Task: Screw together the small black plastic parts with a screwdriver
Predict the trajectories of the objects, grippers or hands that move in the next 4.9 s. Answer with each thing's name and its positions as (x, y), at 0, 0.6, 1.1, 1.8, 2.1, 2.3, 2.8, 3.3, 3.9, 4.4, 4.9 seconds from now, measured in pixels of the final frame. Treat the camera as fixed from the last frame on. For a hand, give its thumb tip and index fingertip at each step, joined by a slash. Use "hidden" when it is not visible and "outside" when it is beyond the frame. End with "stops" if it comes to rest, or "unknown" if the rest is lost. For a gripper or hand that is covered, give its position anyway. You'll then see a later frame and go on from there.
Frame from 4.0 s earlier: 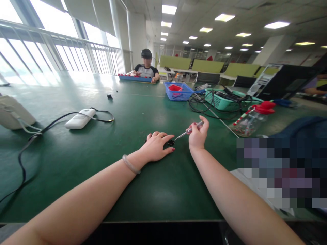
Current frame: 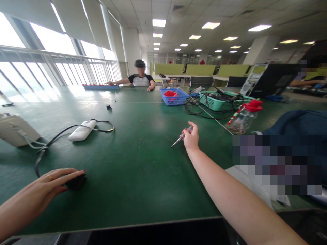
slim clear-handled screwdriver: (181, 137) (181, 138) (181, 137) (181, 140) (181, 140) (182, 137) (176, 137) (173, 139) (169, 141) (172, 144) (172, 149)
black plastic housing: (76, 182) (78, 178) (76, 180) (140, 171) (163, 154) (163, 148) (162, 147) stops
left hand: (64, 186)/(80, 174) (66, 177)/(83, 172) (66, 179)/(80, 173) (136, 174)/(146, 164) (161, 157)/(167, 151) (163, 150)/(167, 143) (162, 150)/(163, 141) stops
right hand: (185, 129)/(188, 123) (185, 129)/(188, 122) (184, 129)/(187, 122) (181, 130)/(182, 126) (182, 129)/(184, 126) (183, 126)/(187, 126) (180, 128)/(185, 129) (171, 136)/(174, 134) (164, 143)/(168, 141) (165, 143)/(171, 145) (165, 144)/(170, 152)

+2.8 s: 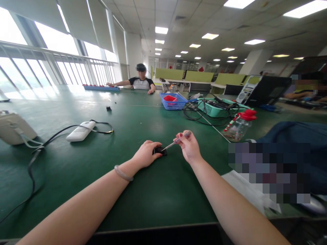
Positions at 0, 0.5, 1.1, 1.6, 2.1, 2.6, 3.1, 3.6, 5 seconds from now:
slim clear-handled screwdriver: (175, 142) (172, 144) (168, 146) (171, 149) (171, 154) (173, 152) (177, 148) (179, 143) (177, 145)
left hand: (161, 154)/(162, 145) (161, 155)/(161, 146) (161, 154)/(162, 148) (161, 154)/(161, 147) (160, 154)/(161, 148) (160, 154)/(161, 148) (160, 154)/(161, 148) (160, 154)/(161, 148) (163, 160)/(163, 152)
right hand: (179, 134)/(184, 135) (170, 141)/(173, 139) (163, 147)/(168, 146) (164, 148)/(170, 150) (164, 149)/(169, 157) (169, 146)/(171, 155) (177, 137)/(175, 149) (181, 132)/(179, 142) (182, 128)/(180, 142)

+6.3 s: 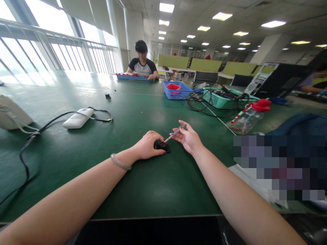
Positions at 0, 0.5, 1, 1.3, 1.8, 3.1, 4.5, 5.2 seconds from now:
slim clear-handled screwdriver: (174, 134) (174, 137) (184, 129) (171, 135) (175, 130) (169, 133) (176, 136) (182, 140)
black plastic housing: (161, 146) (160, 144) (159, 141) (159, 141) (159, 141) (159, 142) (160, 148) (149, 157)
left hand: (165, 152)/(164, 144) (165, 151)/(164, 144) (161, 145)/(162, 137) (161, 146)/(163, 137) (161, 147)/(164, 138) (162, 147)/(164, 138) (169, 159)/(167, 143) (157, 167)/(153, 162)
right hand: (180, 127)/(180, 122) (181, 126)/(181, 122) (188, 122)/(190, 113) (174, 129)/(172, 123) (177, 126)/(178, 120) (170, 131)/(169, 124) (179, 127)/(181, 121) (185, 128)/(186, 122)

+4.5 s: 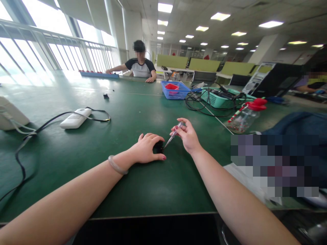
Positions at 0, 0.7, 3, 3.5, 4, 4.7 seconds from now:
slim clear-handled screwdriver: (173, 135) (179, 139) (177, 141) stops
black plastic housing: (158, 147) (146, 156) (64, 166) (65, 166) (64, 168) (62, 171)
left hand: (166, 159)/(165, 143) (154, 166)/(151, 161) (55, 158)/(61, 150) (61, 166)/(68, 158) unknown

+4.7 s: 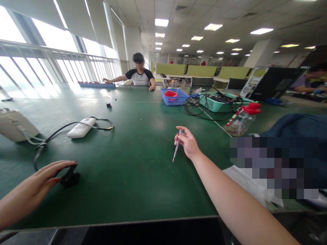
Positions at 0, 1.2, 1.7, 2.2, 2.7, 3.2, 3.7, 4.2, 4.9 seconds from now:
black plastic housing: (70, 179) (76, 180) (74, 182) (77, 178) (78, 178) (80, 178) (155, 155) (157, 147) (157, 147)
left hand: (58, 177)/(69, 162) (66, 182)/(82, 172) (65, 183)/(80, 177) (65, 182)/(81, 172) unknown
right hand: (177, 134)/(177, 128) (177, 134)/(177, 128) (178, 134)/(177, 128) (178, 134)/(177, 128) (178, 134)/(177, 128) (178, 134)/(177, 128) (177, 132)/(178, 126) (172, 135)/(174, 136) (169, 135)/(172, 143)

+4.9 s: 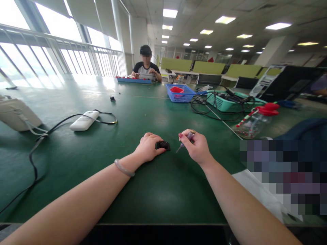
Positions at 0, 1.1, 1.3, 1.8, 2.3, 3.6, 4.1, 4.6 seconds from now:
slim clear-handled screwdriver: (185, 142) (178, 150) (178, 151) (173, 158) (174, 157) (183, 141) (184, 139) (185, 130)
right hand: (179, 135)/(181, 143) (170, 148)/(171, 153) (170, 149)/(171, 153) (163, 161)/(168, 158) (165, 157)/(171, 160) (181, 132)/(179, 143) (185, 128)/(183, 138) (183, 130)/(182, 130)

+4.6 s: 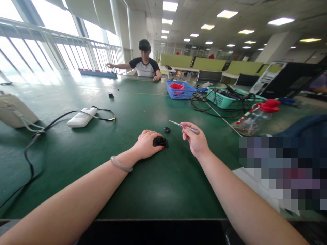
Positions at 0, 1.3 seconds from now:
slim clear-handled screwdriver: (184, 127) (180, 137)
right hand: (182, 126)/(181, 126) (175, 133)/(178, 138)

